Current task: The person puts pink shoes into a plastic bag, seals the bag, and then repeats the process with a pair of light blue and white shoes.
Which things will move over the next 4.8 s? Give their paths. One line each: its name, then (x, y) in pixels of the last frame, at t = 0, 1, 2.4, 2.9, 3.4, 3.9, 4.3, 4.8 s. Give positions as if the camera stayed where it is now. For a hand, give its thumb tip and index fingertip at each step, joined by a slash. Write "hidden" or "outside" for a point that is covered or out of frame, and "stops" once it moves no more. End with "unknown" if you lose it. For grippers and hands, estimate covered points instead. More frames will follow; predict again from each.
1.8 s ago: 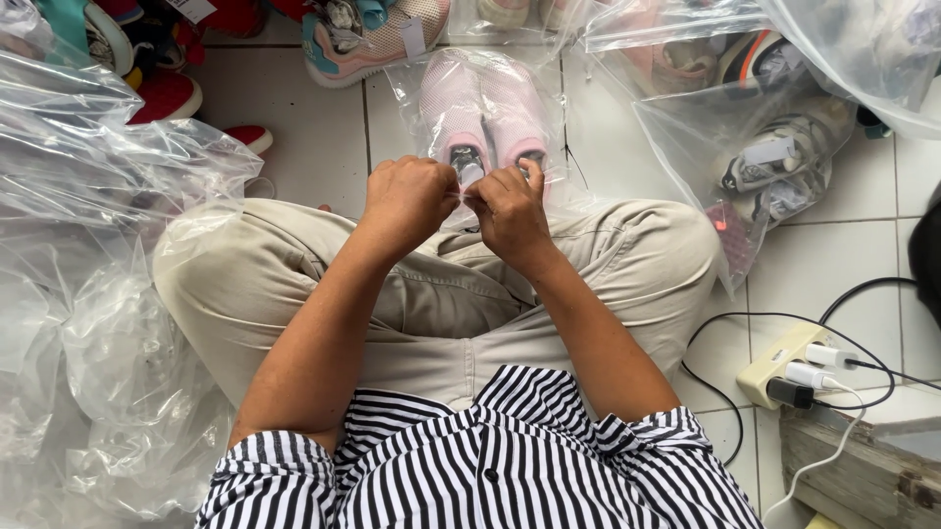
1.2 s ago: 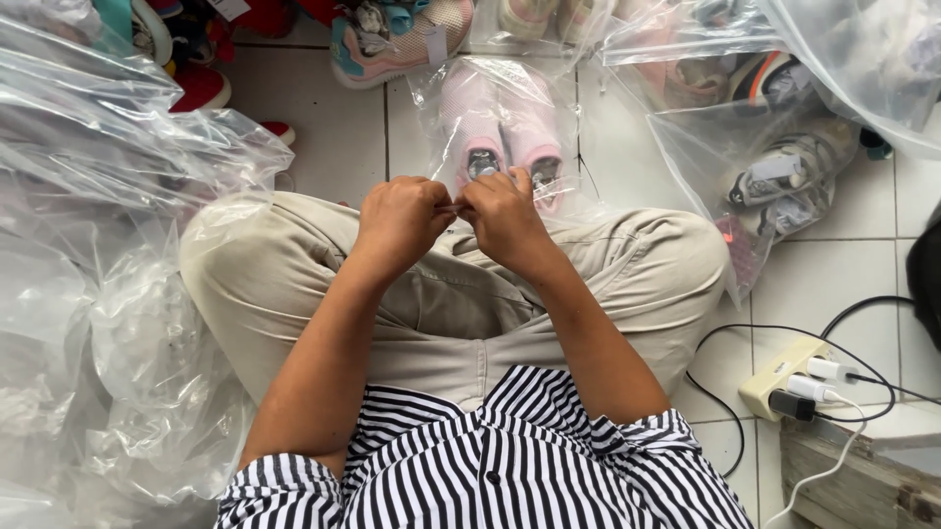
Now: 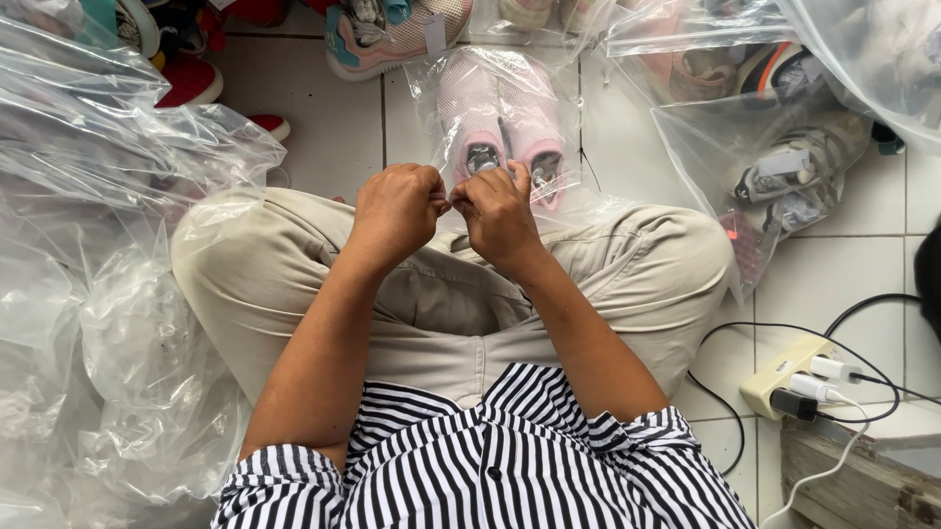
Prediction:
clear zip bag with pink shoes: (500, 129) (497, 132) (492, 128) (496, 130) (545, 84) outside outside outside
left hand: (444, 202)/(430, 203) (429, 197)/(423, 200) (403, 135)/(388, 153) (356, 114)/(354, 136) outside outside (505, 46)/(512, 19) (367, 82)/(367, 55)
right hand: (447, 201)/(457, 200) (446, 195)/(452, 191) (543, 197)/(561, 198) (613, 203)/(617, 202) outside (759, 12)/(756, 22) (690, 71)/(703, 52) (529, 44)/(501, 27)

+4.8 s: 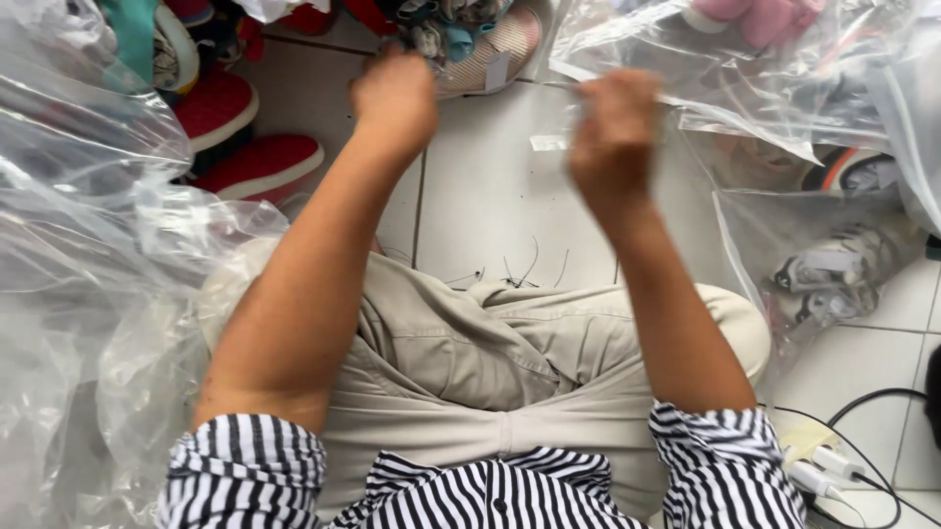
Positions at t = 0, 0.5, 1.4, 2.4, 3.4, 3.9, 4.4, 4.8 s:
clear plastic zip bag: hidden hidden (176, 118) (176, 118) (203, 86) (453, 126) (515, 102) (548, 75)
cream and light blue knit shoe: (473, 56) (436, 51) (525, 207) (541, 205) (553, 222) stops
cream and light blue knit shoe: hidden outside (469, 150) (485, 181) (494, 228) stops
left hand: (413, 106)/(416, 75) (436, 75)/(390, 45) (535, 262)/(503, 223) (488, 220)/(471, 215) (210, 211)/(135, 189) (323, 192)/(301, 182) (425, 155)/(400, 98) (526, 221)/(550, 212)
right hand: (606, 114)/(580, 92) (502, 6)/outside (494, 141)/(481, 127) (533, 245)/(571, 195) (294, 203)/(298, 200) (603, 271)/(624, 271) (653, 294)/(685, 303) (759, 256)/(705, 215)

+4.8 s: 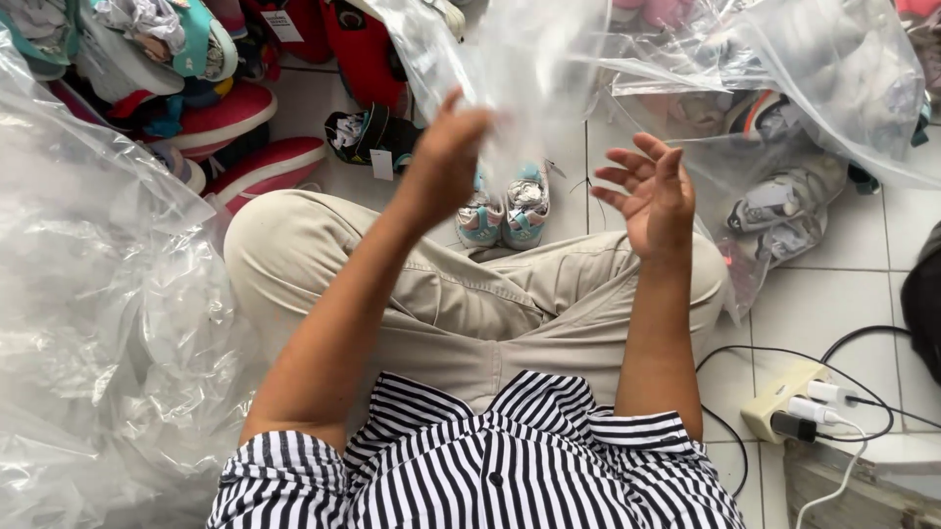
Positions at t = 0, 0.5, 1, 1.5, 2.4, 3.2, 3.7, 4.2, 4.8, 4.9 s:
clear plastic zip bag: (507, 73) (537, 153) (539, 177) (520, 109) (486, 122) (467, 116) (520, 78) (575, 166) (541, 190) (541, 198)
cream and light blue knit shoe: (526, 194) (526, 194) (526, 194) (526, 194) (526, 194) (649, 203) (623, 234) (574, 143) (606, 135) (586, 132)
left hand: (487, 133)/(503, 121) (488, 229)/(488, 194) (404, 134)/(375, 122) outside (492, 157)/(486, 160) (442, 113)/(442, 103) (545, 149)/(552, 139) (643, 308)/(656, 298) (474, 195)/(455, 150) (450, 189)/(450, 141)
right hand: (680, 152)/(639, 140) (656, 190)/(672, 177) (684, 185)/(682, 184) (634, 177)/(639, 190) (547, 193)/(551, 190) (658, 259)/(688, 220) (634, 312)/(694, 260) (585, 205)/(635, 187) (587, 184)/(642, 162) (576, 175)/(628, 153)

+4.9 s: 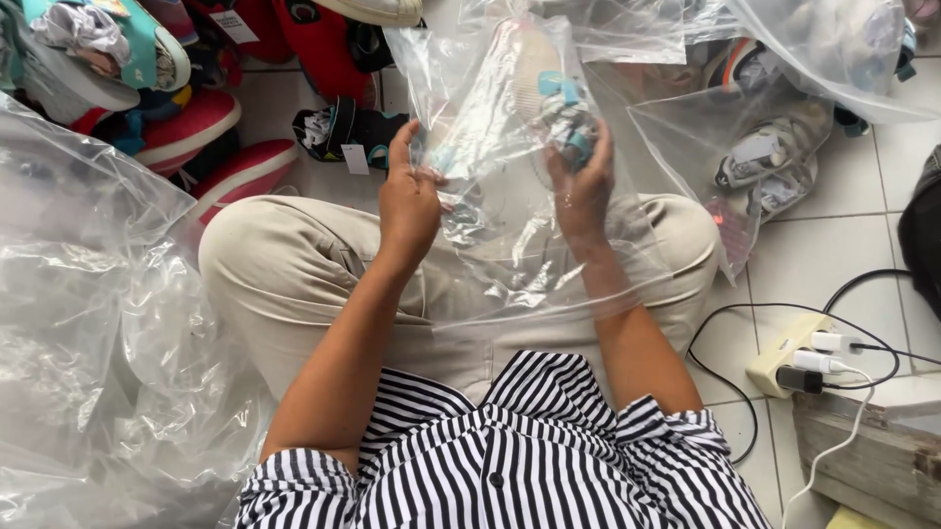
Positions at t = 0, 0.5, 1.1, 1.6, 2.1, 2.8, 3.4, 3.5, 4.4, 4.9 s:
clear plastic zip bag: (522, 176) (497, 187) (489, 162) (501, 148) (506, 126) (508, 127) (489, 116) (488, 114) (463, 129) (464, 138)
cream and light blue knit shoe: (551, 100) (520, 117) (519, 95) (526, 95) (500, 99) stops
cream and light blue knit shoe: (445, 154) (445, 154) (445, 154) (445, 154) (460, 186) (479, 229) (605, 232) (570, 223) (484, 165) (443, 113)
left hand: (418, 172)/(412, 123) (422, 197)/(410, 151) (414, 146)/(411, 112) (508, 273)/(487, 203) (501, 157)/(490, 130) (494, 147)/(485, 144) (517, 186)/(512, 174) (507, 184)/(513, 159) (471, 214)/(486, 174) (515, 256)/(527, 229)
right hand: (547, 146)/(598, 118) (520, 174)/(566, 144) (521, 146)/(568, 124) (543, 138)/(580, 132) (478, 278)/(468, 269) (459, 260)/(493, 208) (621, 286)/(665, 248) (581, 272)/(622, 234) (507, 224)/(533, 191) (461, 211)/(482, 161)

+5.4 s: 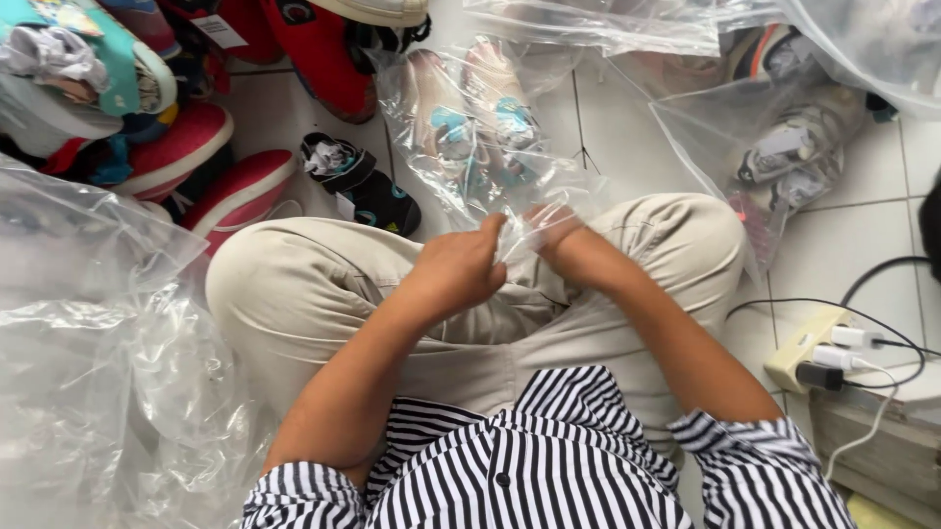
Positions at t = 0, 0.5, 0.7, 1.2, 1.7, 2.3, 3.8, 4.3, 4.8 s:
clear plastic zip bag: (478, 140) (489, 162) (498, 158) (586, 193) (567, 124) (477, 152) stops
cream and light blue knit shoe: (501, 106) (501, 106) (501, 106) (608, 207) (596, 117) (530, 133) stops
cream and light blue knit shoe: (441, 121) (441, 121) (441, 121) (516, 210) (505, 121) (463, 134) stops
left hand: (500, 268)/(496, 227) (467, 264)/(455, 245) (452, 252)/(455, 222) (411, 221)/(363, 125) (391, 105)/(380, 111) (358, 160)/(346, 175) (540, 190)/(539, 186) stops
right hand: (546, 239)/(539, 225) (592, 178)/(596, 162) (627, 169)/(621, 156) (816, 114)/(842, 102) (751, 95)/(781, 99) (580, 171)/(577, 166) (579, 177)/(578, 178) stops

